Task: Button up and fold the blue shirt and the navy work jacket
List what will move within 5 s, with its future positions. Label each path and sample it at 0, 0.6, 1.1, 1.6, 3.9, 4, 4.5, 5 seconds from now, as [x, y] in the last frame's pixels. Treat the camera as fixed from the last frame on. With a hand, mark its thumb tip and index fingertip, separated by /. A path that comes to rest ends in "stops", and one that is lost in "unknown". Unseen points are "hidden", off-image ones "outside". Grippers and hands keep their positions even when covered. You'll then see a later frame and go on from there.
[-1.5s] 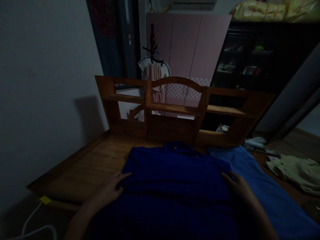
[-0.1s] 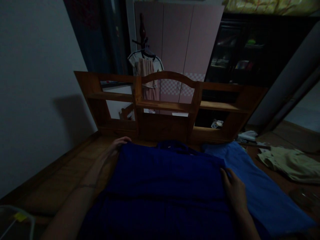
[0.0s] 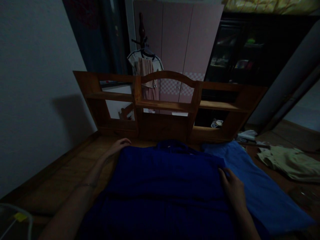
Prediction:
left hand: [130, 144]/[131, 143] [157, 179]/[157, 166] [156, 184]/[158, 170] [156, 184]/[158, 170] [103, 191]/[104, 183] stops

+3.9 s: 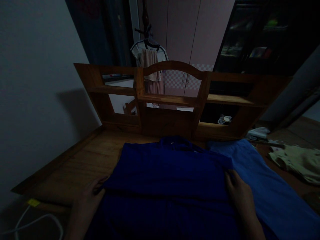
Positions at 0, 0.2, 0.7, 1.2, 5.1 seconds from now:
navy work jacket: [171, 190] [171, 190] [171, 191] [172, 192] [191, 194]
left hand: [105, 185]/[106, 177] [107, 186]/[107, 178] [106, 185]/[108, 177] [105, 186]/[107, 177] [68, 201]/[84, 186]
right hand: [227, 175]/[226, 172] [226, 175]/[226, 171] [226, 175]/[226, 172] [226, 175]/[226, 172] outside

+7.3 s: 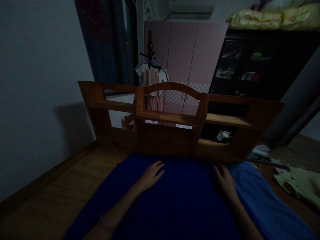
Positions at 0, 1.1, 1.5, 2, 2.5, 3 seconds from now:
right hand: [215, 168]/[216, 163] [212, 172]/[212, 166] [196, 189]/[190, 178] outside/[156, 222] outside/[156, 222] unknown

